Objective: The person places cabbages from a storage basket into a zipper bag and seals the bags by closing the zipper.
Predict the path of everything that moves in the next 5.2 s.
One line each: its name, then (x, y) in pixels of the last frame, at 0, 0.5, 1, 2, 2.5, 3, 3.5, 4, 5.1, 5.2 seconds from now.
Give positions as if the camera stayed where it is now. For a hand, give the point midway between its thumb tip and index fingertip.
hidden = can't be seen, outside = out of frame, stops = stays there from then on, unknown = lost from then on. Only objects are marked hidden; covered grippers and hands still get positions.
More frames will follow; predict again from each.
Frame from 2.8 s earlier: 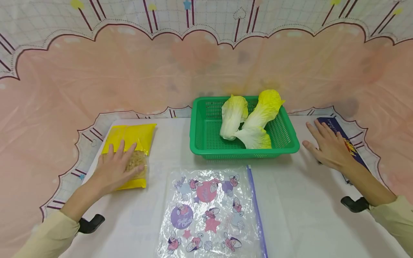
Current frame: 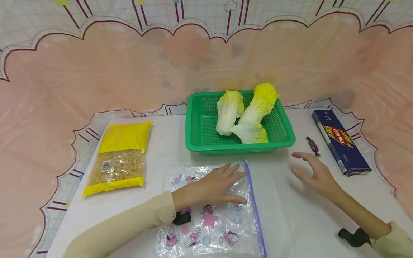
clear zipper bag with purple zip: (209, 213) (209, 213) (209, 213) (210, 210) (210, 211) (209, 211) (209, 213) (206, 203) (203, 204) (202, 204)
left hand: (242, 186) (248, 186) (247, 189) (246, 188) (244, 192) (243, 200) (241, 202) (209, 186) (186, 193) (187, 192)
right hand: (288, 162) (267, 196) (259, 202) (252, 203) (251, 204) (249, 205) (248, 206) (256, 209) (247, 197) (245, 196)

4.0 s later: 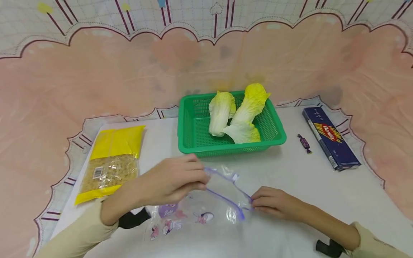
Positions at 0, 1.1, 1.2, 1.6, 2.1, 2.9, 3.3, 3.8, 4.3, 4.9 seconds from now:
clear zipper bag with purple zip: (199, 204) (196, 206) (194, 206) (188, 205) (183, 206) (183, 205) (184, 206) (184, 206) (183, 207) (180, 206)
left hand: (199, 187) (176, 195) (177, 194) (169, 184) (165, 188) stops
right hand: (249, 208) (239, 197) (237, 195) (245, 146) (229, 133) (218, 139) (217, 139) (219, 139) (224, 135) (217, 129)

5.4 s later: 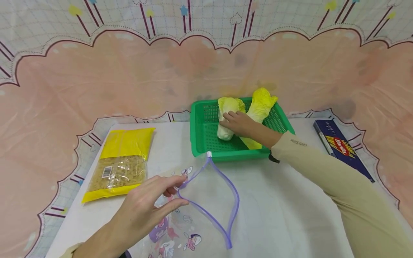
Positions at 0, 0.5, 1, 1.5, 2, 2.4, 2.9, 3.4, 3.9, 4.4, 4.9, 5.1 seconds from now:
clear zipper bag with purple zip: (192, 211) (190, 211) (189, 213) (188, 212) (190, 213) (190, 212) (190, 212) (190, 210) (189, 209) (187, 213) (184, 222) (182, 224)
napa cabbage with loose leaf: (230, 118) (231, 118) (226, 106) (232, 105) (235, 109) (235, 108) (233, 108) (240, 107) (246, 134) (240, 162) (236, 178) (235, 185)
right hand: (222, 127) (219, 128) (212, 114) (225, 101) (227, 99) (225, 93) (226, 93) (228, 99) (227, 133) (215, 172) (209, 188) (208, 195)

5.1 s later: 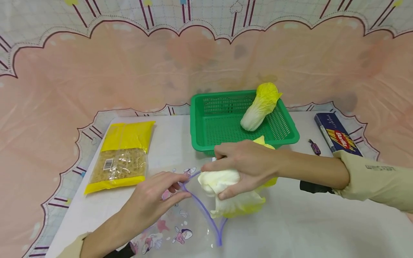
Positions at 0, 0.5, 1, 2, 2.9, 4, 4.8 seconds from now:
clear zipper bag with purple zip: (183, 215) (180, 213) (183, 212) (179, 214) (188, 208) (184, 203) (182, 204)
napa cabbage with loose leaf: (235, 177) (234, 183) (230, 185) (215, 205) (194, 202) (202, 192) (200, 194)
left hand: (186, 188) (187, 187) (189, 186) (192, 186) (195, 188) (176, 182) (176, 184)
right hand: (208, 187) (201, 185) (200, 184) (184, 194) (178, 192) (229, 159) (234, 129)

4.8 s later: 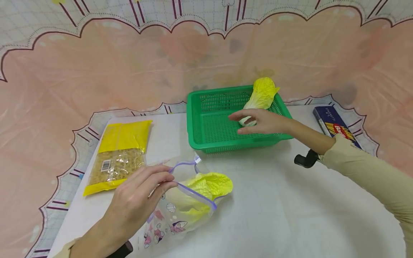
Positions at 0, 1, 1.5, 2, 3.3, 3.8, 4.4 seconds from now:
clear zipper bag with purple zip: (177, 205) (177, 203) (177, 200) (181, 194) (187, 172) (177, 165) (180, 173)
napa cabbage with loose leaf: (195, 194) (195, 192) (193, 189) (193, 184) (187, 175) (173, 163) (175, 166)
left hand: (170, 185) (170, 182) (166, 176) (162, 173) (153, 171) (125, 158) (133, 156)
right hand: (230, 126) (221, 144) (225, 170) (224, 179) (217, 159) (225, 148) (230, 160)

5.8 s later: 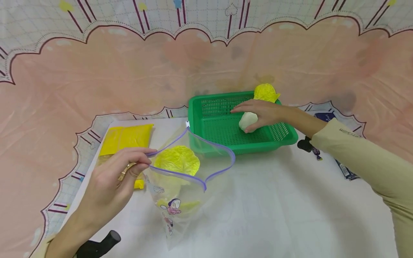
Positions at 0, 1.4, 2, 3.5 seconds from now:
long napa cabbage: (259, 108) (257, 108) (251, 107) (220, 147)
left hand: (147, 165) (149, 166) (149, 166) (167, 165)
right hand: (234, 121) (243, 124) (228, 112) (182, 175)

